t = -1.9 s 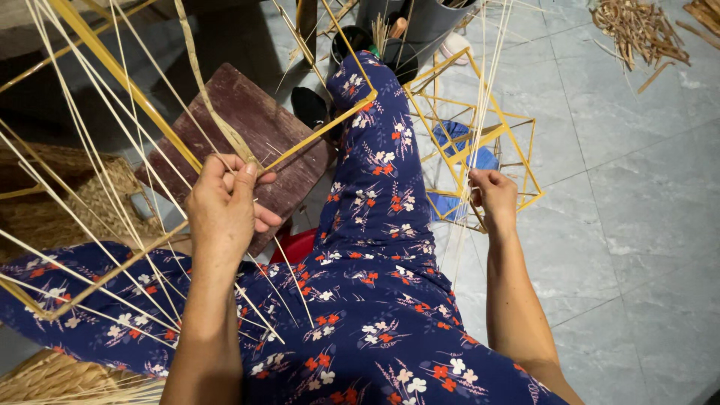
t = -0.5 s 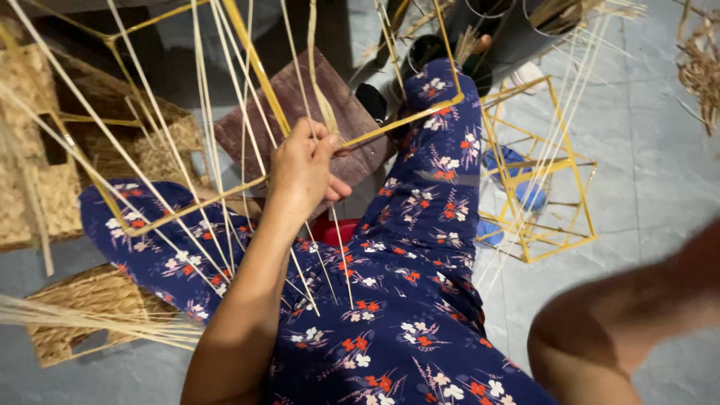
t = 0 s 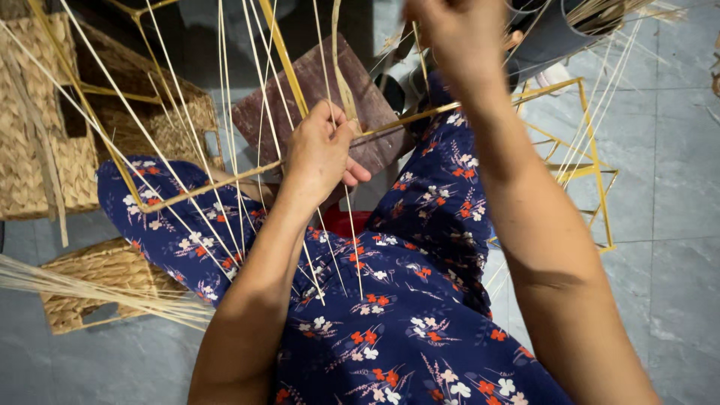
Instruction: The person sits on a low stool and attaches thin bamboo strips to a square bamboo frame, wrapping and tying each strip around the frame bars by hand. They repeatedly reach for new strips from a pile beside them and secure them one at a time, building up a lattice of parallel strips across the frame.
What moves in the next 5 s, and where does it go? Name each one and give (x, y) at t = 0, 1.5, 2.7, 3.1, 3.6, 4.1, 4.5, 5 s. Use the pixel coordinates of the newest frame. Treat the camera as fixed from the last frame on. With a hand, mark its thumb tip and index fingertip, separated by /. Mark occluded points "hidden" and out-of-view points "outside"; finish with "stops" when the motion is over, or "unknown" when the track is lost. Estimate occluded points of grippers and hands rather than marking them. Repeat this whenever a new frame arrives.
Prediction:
flat tan wrapping fiber: (336, 68) (336, 72) (372, 131) (386, 145) (383, 144) (387, 150) stops
left hand: (354, 122)/(347, 129) (348, 125)/(343, 109) (356, 119)/(361, 129) (345, 118)/(358, 124) (336, 107)/(353, 109) (353, 123)/(348, 100) (362, 113)/(360, 126) (358, 115)/(354, 113)
right hand: (427, 0)/(420, 15) (380, 194)/(374, 204) (372, 127)/(367, 129) (399, 149)/(400, 164) (397, 151)/(397, 165) (406, 159)/(403, 172) (409, 158)/(404, 172) (410, 153)/(406, 169)

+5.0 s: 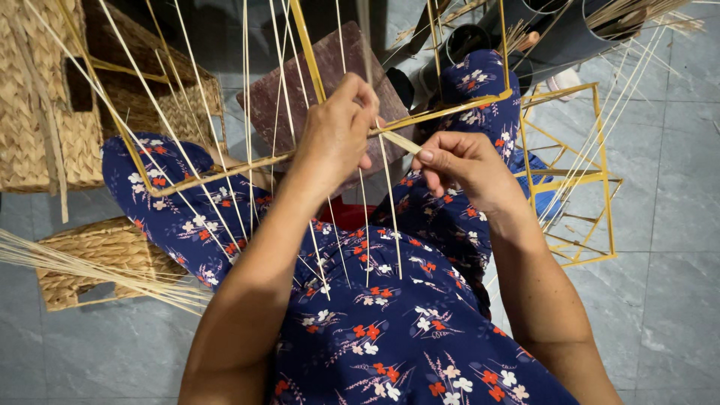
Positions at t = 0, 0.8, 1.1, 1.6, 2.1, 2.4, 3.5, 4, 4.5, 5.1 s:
yellow square frame with strip lattice: (308, 56) (306, 51) (307, 51) (306, 49) (301, 51) (302, 50) (297, 52) (300, 58) (302, 62) (307, 72)
flat tan wrapping fiber: (404, 143) (396, 64) (399, 142) (410, 66) (401, 145) (383, 114) (390, 52) (396, 58) (401, 57) (396, 69)
thin pale bamboo strip: (380, 137) (380, 136) (380, 137) (378, 134) (377, 138) (376, 139) (363, 116) (368, 118) (370, 124) (371, 126)
thin pale bamboo strip: hidden hidden hidden hidden hidden hidden (665, 143) hidden hidden (394, 134)
left hand: (374, 107)/(369, 106) (385, 117)/(370, 111) (378, 116)/(373, 115) (392, 121)/(378, 115) (378, 119)/(376, 116) (385, 133)/(380, 111) (382, 120)/(378, 125) (387, 115)/(381, 120) (388, 115)/(381, 118) (387, 115)/(379, 107)
right hand: (423, 150)/(417, 166) (398, 139)/(400, 104) (412, 145)/(409, 155) (429, 126)/(415, 125) (409, 163)/(407, 159) (423, 108)/(409, 126) (593, 220)/(590, 220) unknown

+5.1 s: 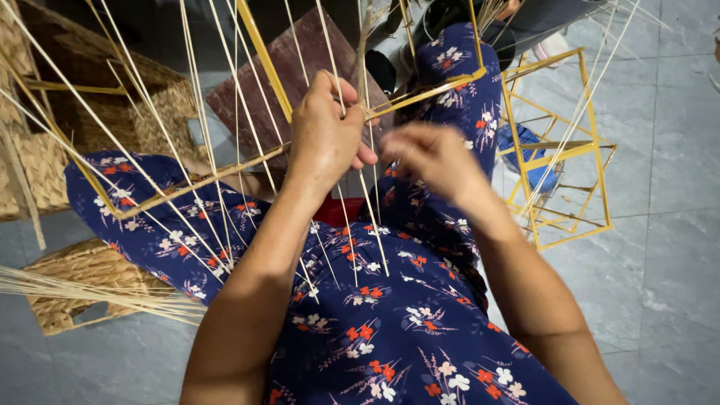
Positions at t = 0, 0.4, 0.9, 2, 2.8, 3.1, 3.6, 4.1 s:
flat tan wrapping fiber: (362, 54) (354, 57) (343, 46) (434, 153) (393, 125) (417, 115) (387, 42) (395, 106)
thin pale bamboo strip: (370, 124) (373, 132) (369, 126) (377, 144) (375, 133) stops
left hand: (359, 104)/(350, 97) (356, 104)/(348, 93) (355, 107)/(349, 85) (373, 110)/(366, 100) (376, 104)/(364, 103) (381, 105)/(362, 100) (378, 101)/(361, 98) (371, 103)/(355, 84)
right hand: (388, 139)/(385, 144) (388, 157)/(386, 168) (384, 161)/(381, 171) (404, 110)/(391, 122) (400, 127)/(396, 130) (428, 100)/(404, 112) (390, 102)/(398, 57) (403, 121)/(398, 117)

